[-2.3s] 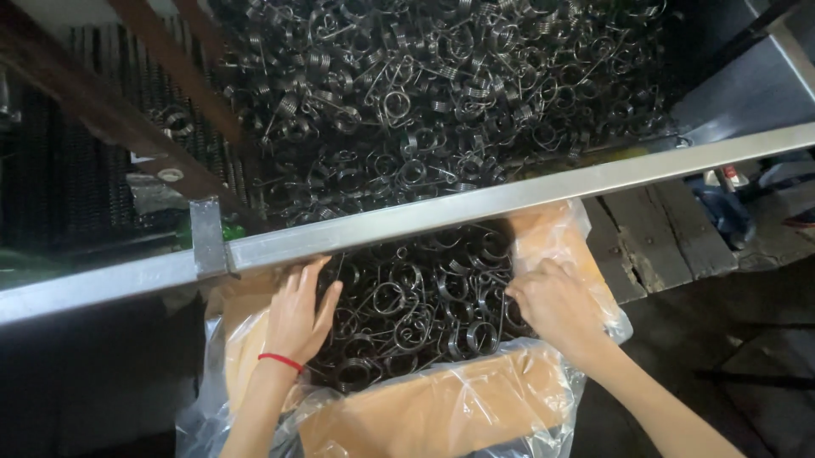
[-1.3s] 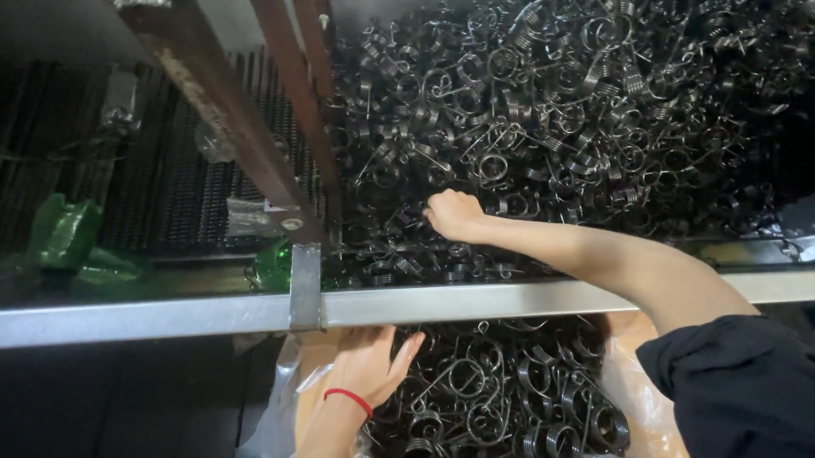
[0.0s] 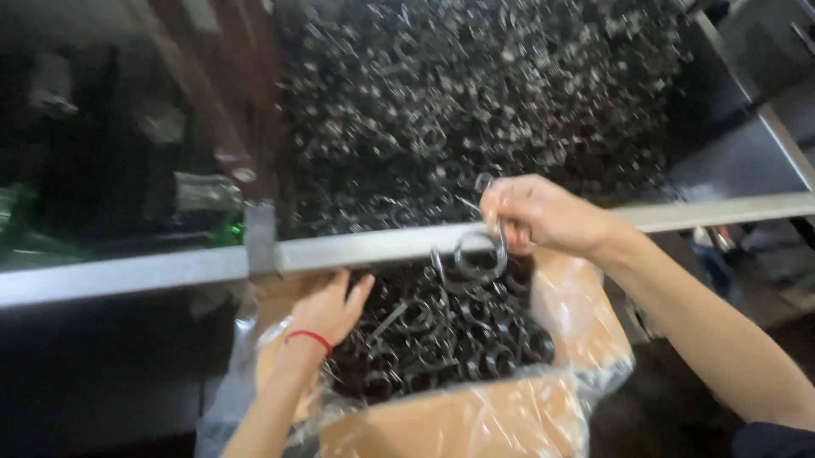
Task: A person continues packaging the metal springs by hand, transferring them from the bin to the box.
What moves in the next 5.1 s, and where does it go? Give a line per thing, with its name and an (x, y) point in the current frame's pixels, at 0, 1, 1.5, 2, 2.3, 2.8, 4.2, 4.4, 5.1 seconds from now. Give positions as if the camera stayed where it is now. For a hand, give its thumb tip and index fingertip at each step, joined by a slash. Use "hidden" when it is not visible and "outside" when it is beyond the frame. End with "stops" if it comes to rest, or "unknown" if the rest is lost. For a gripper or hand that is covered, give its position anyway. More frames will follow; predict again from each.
dark metal torsion spring: (479, 253) (502, 330) hidden hidden hidden hidden hidden hidden hidden
dark metal torsion spring: hidden hidden hidden (322, 194) (339, 179) (465, 165) (520, 113) (522, 40) hidden
left hand: (367, 280)/(349, 278) (366, 275)/(348, 270) (361, 277)/(342, 279) (359, 278)/(342, 283) (363, 280)/(347, 274) (376, 281)/(353, 291) (379, 283)/(358, 280) (380, 283)/(360, 279) (389, 287)/(368, 282)
right hand: (484, 201)/(488, 219) (499, 346)/(500, 322) (342, 197)/(346, 188) (334, 197)/(340, 199) (343, 166)/(347, 167) (481, 158)/(462, 145) (509, 116)/(506, 115) (506, 46)/(510, 50) (420, 205)/(421, 202)

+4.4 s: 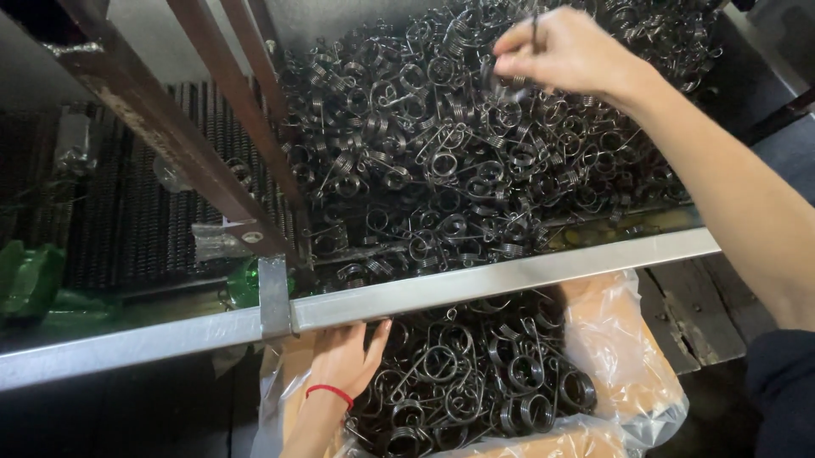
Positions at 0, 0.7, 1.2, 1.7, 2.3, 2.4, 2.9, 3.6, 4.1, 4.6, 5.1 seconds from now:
dark metal torsion spring: hidden (423, 234) (425, 182) (493, 188) (491, 237) (488, 243) (482, 265) (483, 291) (505, 284) (479, 359) (547, 332)
dark metal torsion spring: hidden hidden (418, 202) (470, 210) (455, 249) (454, 254) (431, 272) (369, 229) (367, 192) hidden hidden
left hand: (387, 325)/(367, 319) (396, 330)/(376, 323) (399, 332)/(374, 327) (392, 320)/(392, 310) (439, 257)/(447, 239) (433, 259)/(443, 245) (434, 263)/(450, 270) (357, 235)/(384, 223) (362, 173)/(345, 184) (407, 347)/(413, 336) (470, 348)/(468, 347)
right hand: (497, 82)/(502, 84) (427, 238)/(428, 234) (437, 177)/(455, 187) (486, 190)/(493, 207) (480, 234)/(474, 239) (475, 242)/(468, 247) (472, 255)/(479, 241) (488, 313)/(477, 290) (512, 293)/(504, 280) (483, 363)/(484, 340) (540, 328)/(544, 315)

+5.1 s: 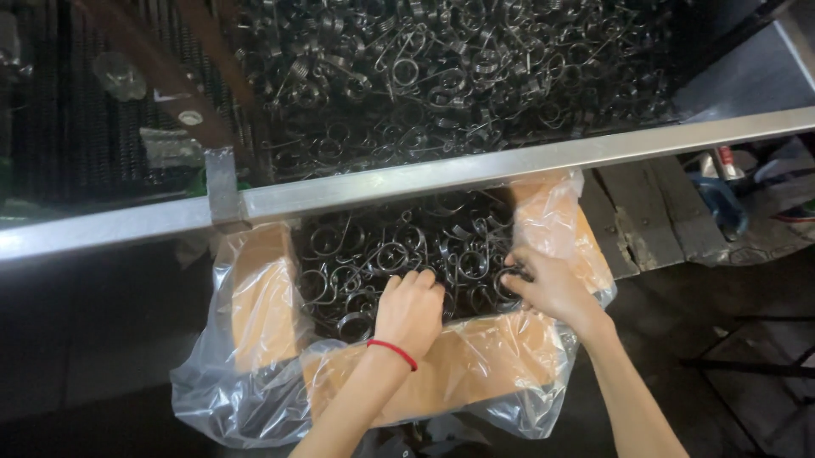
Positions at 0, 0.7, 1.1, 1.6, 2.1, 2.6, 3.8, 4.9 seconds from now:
dark metal torsion spring: hidden hidden (326, 160) (333, 177) (335, 135) (403, 99) (396, 334) (437, 268)
left hand: (438, 296)/(437, 295) (323, 247)/(326, 238) (326, 251)/(326, 251) (326, 256)/(324, 261) (331, 257)/(330, 260) (327, 244)/(328, 243) (320, 239)/(322, 235) (333, 237)/(330, 230)
right hand: (506, 276)/(511, 263) (396, 173)/(395, 173) (342, 155)/(339, 155) (321, 180)/(339, 172) (328, 141)/(342, 134) (411, 104)/(431, 102) (402, 353)/(402, 344) (444, 286)/(446, 276)

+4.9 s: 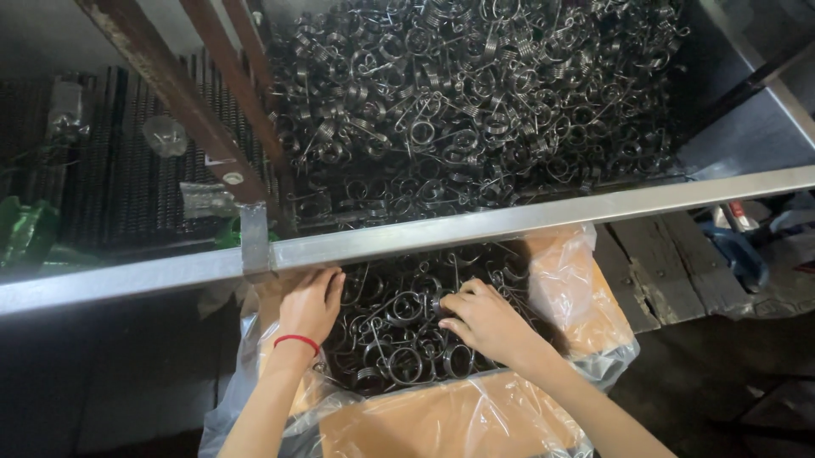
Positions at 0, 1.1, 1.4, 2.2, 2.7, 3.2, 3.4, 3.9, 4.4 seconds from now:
dark metal torsion spring: hidden hidden hidden hidden (402, 211) (407, 209) (412, 207) (419, 186) (476, 152)
left hand: (344, 278)/(342, 272) (350, 287)/(340, 287) (346, 285)/(335, 292) (343, 283)/(327, 299) (342, 282)/(326, 295) (341, 282)/(325, 293) (341, 280)/(325, 294) (344, 277)/(332, 268) (344, 280)/(333, 270)
right hand: (445, 326)/(448, 317) (380, 191)/(377, 184) (398, 194)/(365, 175) (409, 205)/(405, 192) (410, 231)/(412, 215) (424, 229)/(414, 218) (427, 228)/(411, 212) (438, 203)/(413, 181) (486, 158)/(478, 150)

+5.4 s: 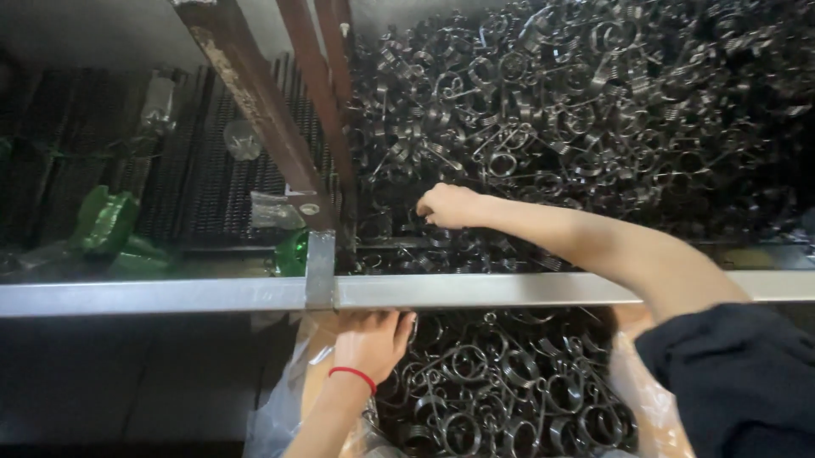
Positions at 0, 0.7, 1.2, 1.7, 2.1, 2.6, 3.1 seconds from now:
dark metal torsion spring: hidden (422, 214) (497, 203) (617, 229) (502, 368) (487, 378) (473, 376)
dark metal torsion spring: hidden hidden (476, 238) (534, 251) (442, 369) (397, 338) (416, 348)
left hand: (411, 317)/(391, 330) (409, 317)/(387, 332) (418, 318)/(396, 323) (421, 315)/(410, 306) (443, 365)/(440, 349) (409, 343)/(403, 325) (423, 351)/(417, 334)
right hand: (431, 222)/(421, 214) (425, 212)/(419, 195) (502, 211)/(497, 222) (604, 236)/(582, 227) (513, 378)/(501, 357) (495, 371)/(489, 358) (471, 365)/(472, 363)

